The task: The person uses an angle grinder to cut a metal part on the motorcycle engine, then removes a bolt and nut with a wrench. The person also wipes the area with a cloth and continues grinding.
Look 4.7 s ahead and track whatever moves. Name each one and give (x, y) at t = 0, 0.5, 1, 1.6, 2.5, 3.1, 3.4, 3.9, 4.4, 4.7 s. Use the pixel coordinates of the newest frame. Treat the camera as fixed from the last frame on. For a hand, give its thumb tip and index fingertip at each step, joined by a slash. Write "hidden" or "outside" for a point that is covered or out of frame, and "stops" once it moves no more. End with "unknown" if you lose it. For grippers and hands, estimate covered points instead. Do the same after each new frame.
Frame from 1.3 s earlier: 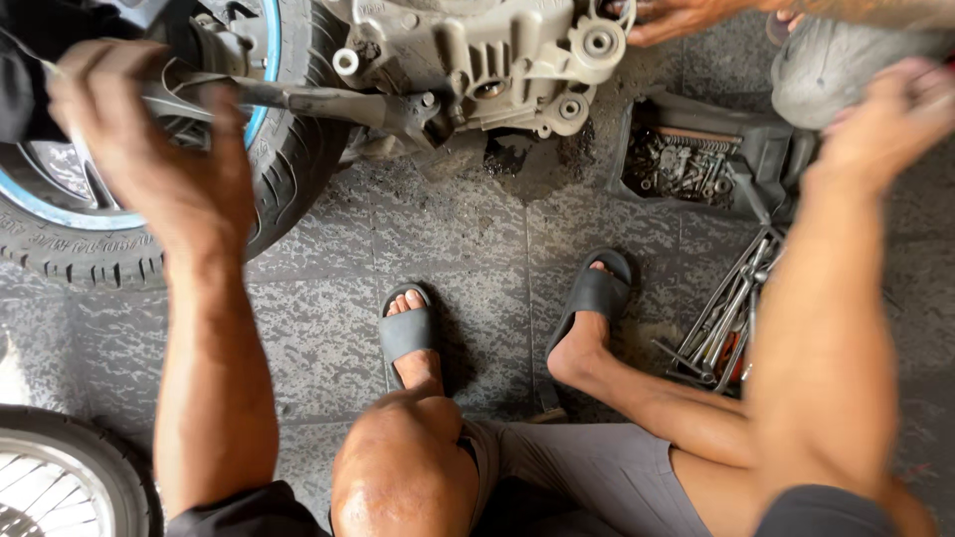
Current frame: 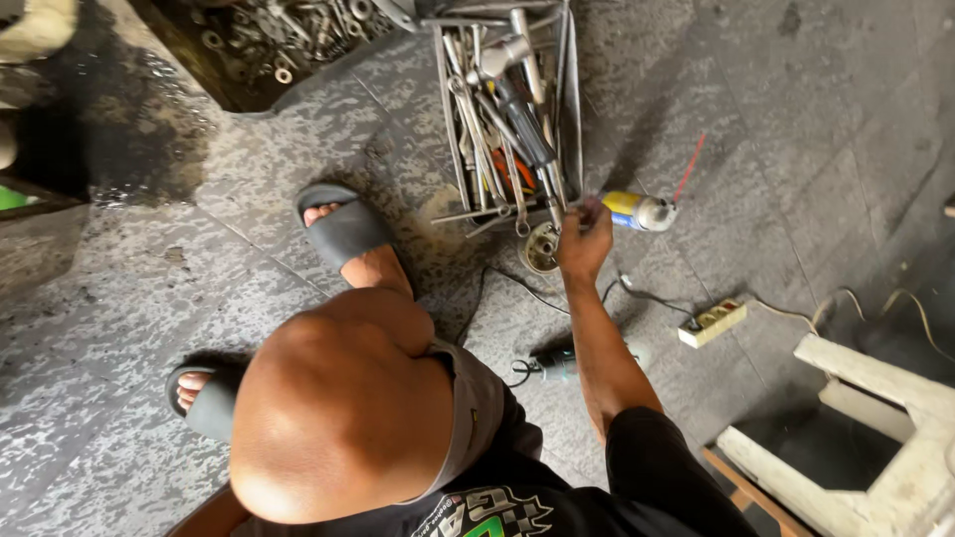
teal and silver angle grinder with orange disc: (575, 359) (599, 355) (588, 376) (641, 255) (243, 95) outside outside outside outside outside
right hand: (573, 192)/(588, 181) (622, 308)/(605, 328) (589, 327)/(569, 340) (668, 209)/(641, 203) (339, 169)/(334, 109) (57, 273)/outside (30, 262)/outside (19, 270)/outside (7, 268)/outside (109, 318)/outside

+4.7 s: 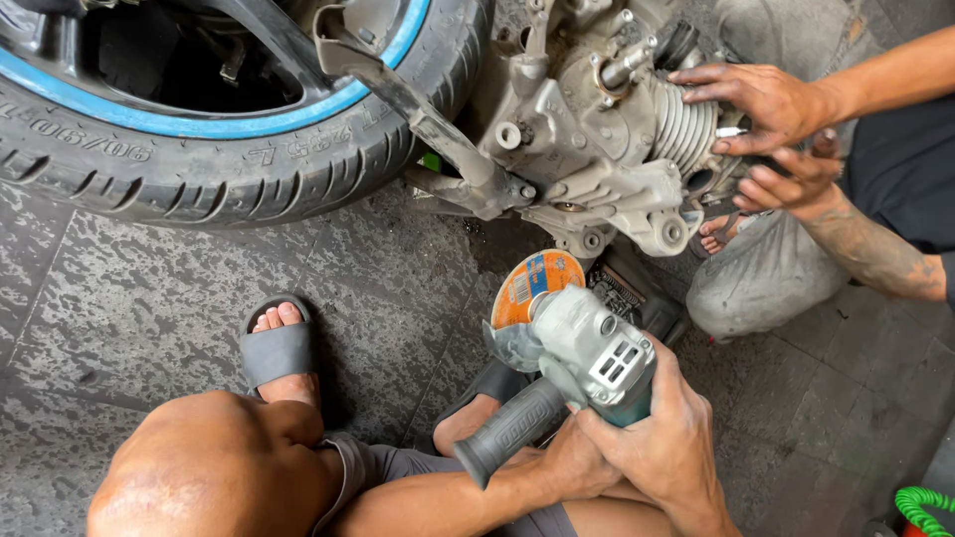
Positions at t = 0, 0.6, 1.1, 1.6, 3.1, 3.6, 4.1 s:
teal and silver angle grinder with orange disc: (588, 351) (635, 341) (613, 339) (583, 320) (568, 293) stops
left hand: (643, 446)/(656, 412) (635, 487)/(640, 442) (629, 486)/(629, 449) (593, 429)/(597, 361) (612, 350)/(604, 342) stops
right hand: (576, 406)/(641, 327) (607, 409)/(648, 345) (588, 415)/(632, 349) (577, 386)/(639, 323) (565, 358)/(628, 283) (571, 352)/(634, 282) (572, 352)/(637, 276)

